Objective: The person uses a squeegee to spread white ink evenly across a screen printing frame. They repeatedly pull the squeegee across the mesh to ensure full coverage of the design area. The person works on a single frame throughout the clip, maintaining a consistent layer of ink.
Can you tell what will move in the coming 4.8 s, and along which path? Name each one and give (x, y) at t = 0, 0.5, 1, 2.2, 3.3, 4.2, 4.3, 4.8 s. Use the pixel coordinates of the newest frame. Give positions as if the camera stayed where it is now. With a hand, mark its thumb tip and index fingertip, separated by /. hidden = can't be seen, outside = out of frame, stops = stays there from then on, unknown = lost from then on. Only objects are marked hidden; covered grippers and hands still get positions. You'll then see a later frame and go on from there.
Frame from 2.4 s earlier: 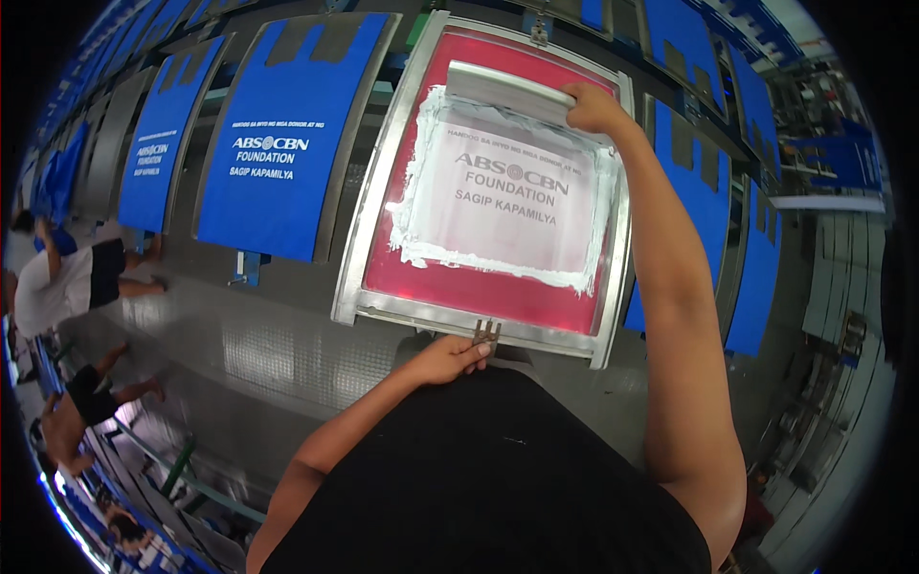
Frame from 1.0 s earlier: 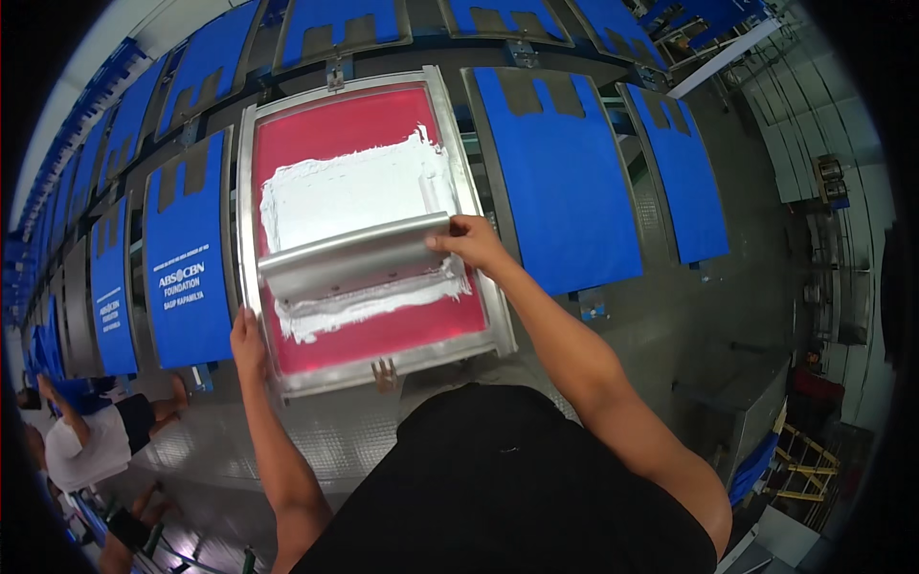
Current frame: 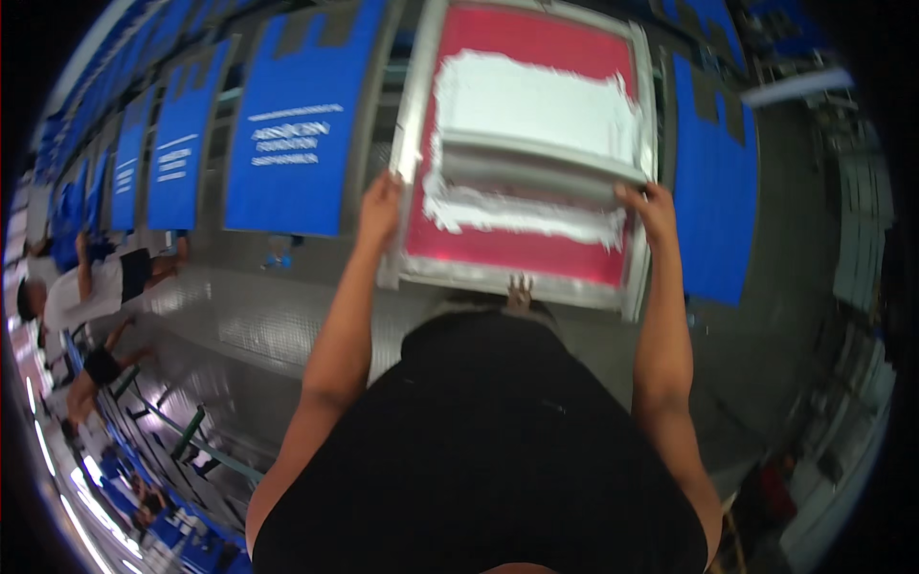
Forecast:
metal squeegee: (540, 169) (536, 175) (536, 199) (525, 242) (541, 96) (528, 241) (531, 205) (532, 50)
left hand: (396, 177)/(388, 172) (402, 177)/(395, 172) (405, 185)/(387, 167) (449, 255)/(456, 234) (478, 112)/(471, 97) (456, 234)/(468, 213) (460, 198)/(469, 179) (479, 113)/(456, 90)
right hand: (618, 190)/(622, 185) (614, 195)/(618, 187) (613, 221)/(615, 202) (595, 277)/(586, 250) (613, 139)/(602, 123) (602, 259)/(589, 234) (602, 228)/(590, 203) (629, 81)/(608, 62)

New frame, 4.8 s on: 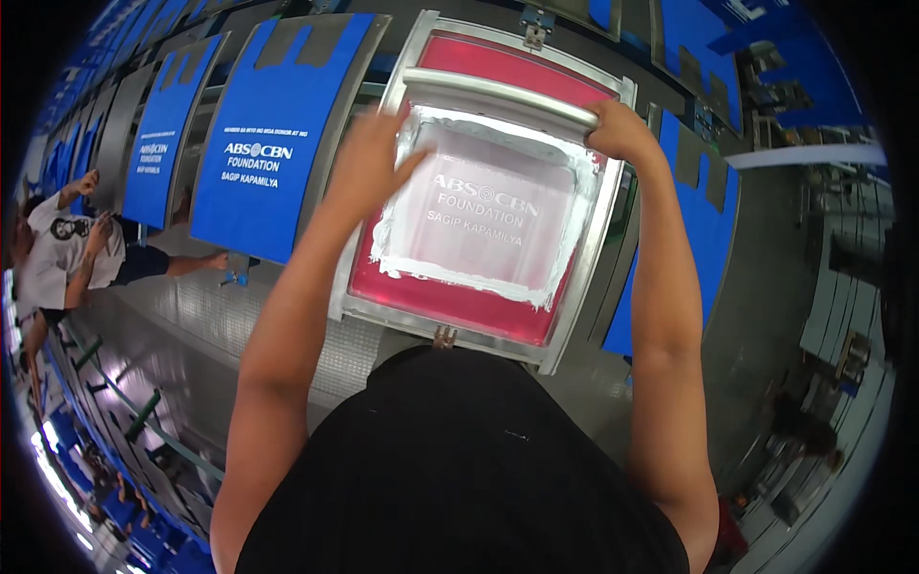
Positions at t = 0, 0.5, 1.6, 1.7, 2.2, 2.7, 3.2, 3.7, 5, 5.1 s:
metal squeegee: (501, 98) (484, 103) (499, 188) (497, 166) (497, 141) (456, 294) (497, 144) (488, 178) (499, 145) (503, 134)
left hand: (428, 167)/(410, 139) (448, 354)/(446, 365) (446, 343)/(443, 357) (448, 350)/(442, 361) (436, 154)/(443, 122) (385, 296)/(396, 276) (436, 151)/(432, 133) (425, 177)/(431, 161) (438, 150)/(435, 133) (445, 137)/(440, 112)
right hand: (597, 142)/(580, 117) (554, 128)/(540, 104) (553, 212)/(539, 190) (548, 189)/(535, 168) (559, 177)/(555, 155) (519, 327)/(516, 308) (560, 184)/(554, 167) (552, 217)/(545, 198) (563, 192)/(554, 174) (574, 171)/(563, 150)

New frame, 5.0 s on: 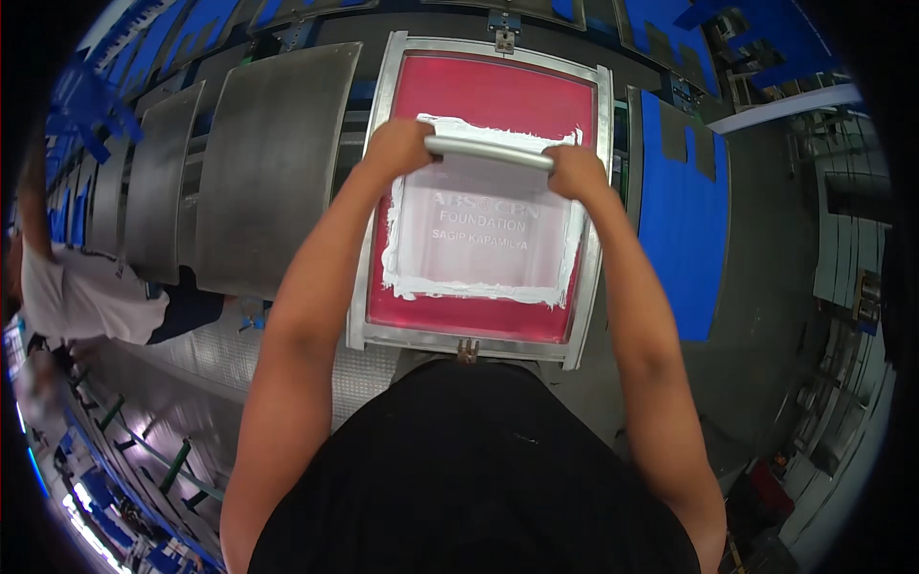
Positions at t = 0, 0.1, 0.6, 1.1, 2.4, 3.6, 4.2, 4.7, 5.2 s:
aluminum screen printing frame with red mesh: (482, 198) (482, 198) (482, 200) (485, 202) (538, 216) (655, 241) stops
metal squeegee: (490, 154) (492, 142) (476, 118) (476, 194) (547, 265) (670, 274) (668, 286) (670, 290) (667, 320)
left hand: (432, 168)/(426, 152) (437, 154)/(428, 131) (470, 361)/(470, 373) (477, 365)/(473, 382) (404, 275)/(391, 259) (587, 274)/(563, 260) (718, 542)/(727, 530) (764, 545)/(753, 543) (683, 357)/(693, 332)
right hand: (558, 188)/(546, 172) (565, 166)/(551, 148) (550, 141)/(538, 115) (536, 224)/(518, 197) (627, 283)/(626, 268) (717, 292)/(715, 279) (717, 312)/(719, 296) (719, 312)/(722, 297) (715, 339)/(713, 321)

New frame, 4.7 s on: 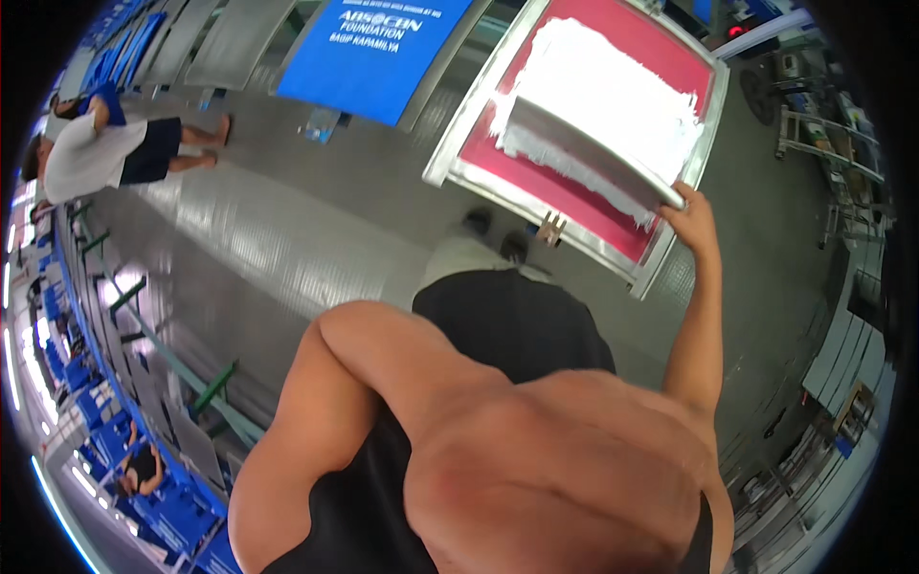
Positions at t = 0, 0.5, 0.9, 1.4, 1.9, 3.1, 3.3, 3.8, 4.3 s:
metal squeegee: (592, 158) (577, 184) (627, 115) (586, 181) (593, 158) (595, 153) (629, 74) (618, 95) (597, 154)
left hand: outside (538, 148)/(551, 110) (557, 73)/(566, 63) (511, 154)/(525, 136) (527, 132)/(540, 118) (529, 122)/(544, 108) (572, 59)/(569, 44) (563, 72)/(564, 60) (532, 121)/(544, 109)
right hand: (663, 209)/(672, 196) (649, 239)/(650, 213) (682, 178)/(678, 157) (651, 233)/(649, 209) (652, 209)/(648, 181) (654, 200)/(648, 179) (682, 132)/(674, 115) (673, 150)/(666, 129) (655, 202)/(649, 177)

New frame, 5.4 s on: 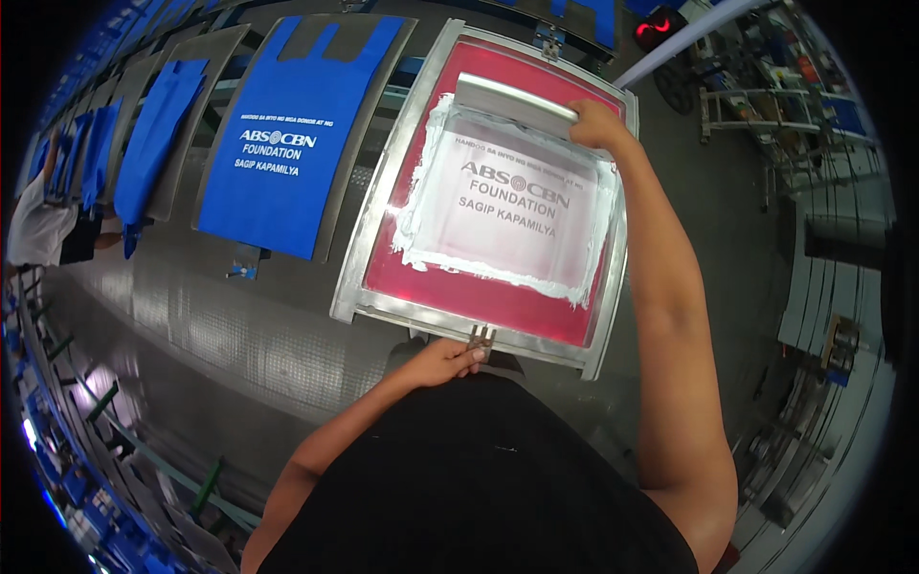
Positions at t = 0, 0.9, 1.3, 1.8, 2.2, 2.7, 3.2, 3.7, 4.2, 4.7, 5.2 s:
aluminum screen printing frame with red mesh: (503, 198) (505, 194) (511, 193) (703, 285) (754, 262) (771, 134) (749, 39) (749, 5) (730, 75) (704, 142) (701, 151)
metal squeegee: (517, 105) (506, 249) (514, 223) (693, 327) (741, 298) (765, 172) (751, 68) (747, 26) (729, 84) (708, 134) (706, 142)
left hand: (480, 353)/(472, 371) (466, 336)/(438, 341) (375, 213)/(367, 203) (639, 291)/(625, 263) (731, 247)/(717, 226) (741, 112)/(726, 99) (730, 26)/(713, 16) (736, 10)/outside (740, 150)/(726, 149) (729, 213)/(718, 218) (729, 218)/(718, 225)
right hand: (578, 133)/(563, 110) (576, 278)/(579, 260) (584, 253)/(586, 241) (730, 369)/(734, 356) (768, 338)/(769, 327) (798, 210)/(797, 202) (787, 96)/(782, 88) (781, 50)/(776, 41) (745, 64)/(736, 56) (710, 91)/(698, 88) (703, 96)/(690, 94)

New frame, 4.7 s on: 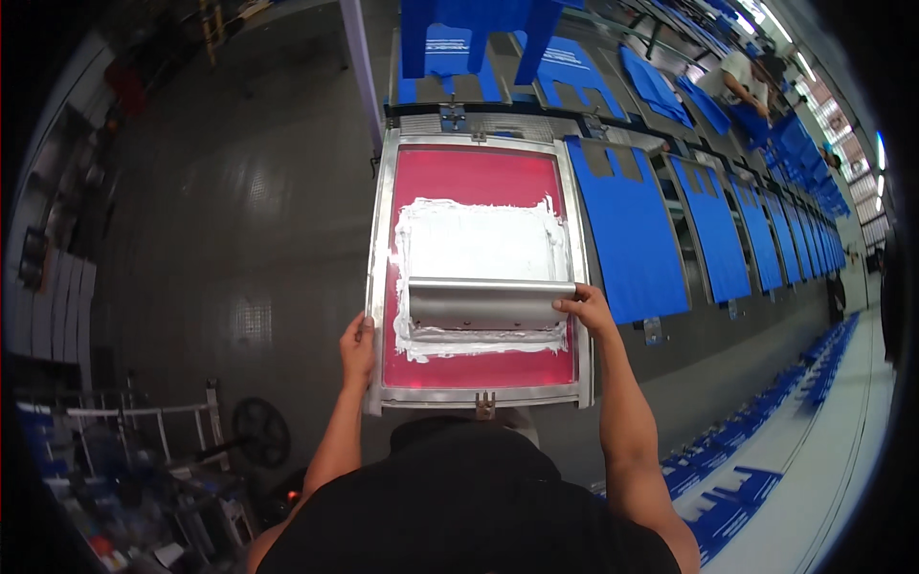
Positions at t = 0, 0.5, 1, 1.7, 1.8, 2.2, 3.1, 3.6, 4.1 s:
aluminum screen printing frame with red mesh: (481, 268) (468, 267) (462, 266) stops
metal squeegee: (491, 301) (480, 287) (475, 288) (482, 334) (487, 300) (471, 282) (463, 215) (464, 234) (470, 272)
left hand: (369, 320)/(366, 312) (362, 321)/(356, 316) (358, 314)/(354, 311) (420, 342)/(419, 329) (418, 304)/(419, 289) (415, 309)/(417, 286) (412, 242)/(410, 231) (410, 253)/(409, 238) (412, 287)/(416, 272)
right hand: (557, 305)/(557, 292) (547, 281)/(544, 268) (542, 285)/(542, 272) (556, 333)/(542, 322) (557, 300)/(543, 288) (536, 285)/(524, 273) (530, 230)/(515, 216) (528, 242)/(513, 230) (535, 279)/(521, 264)

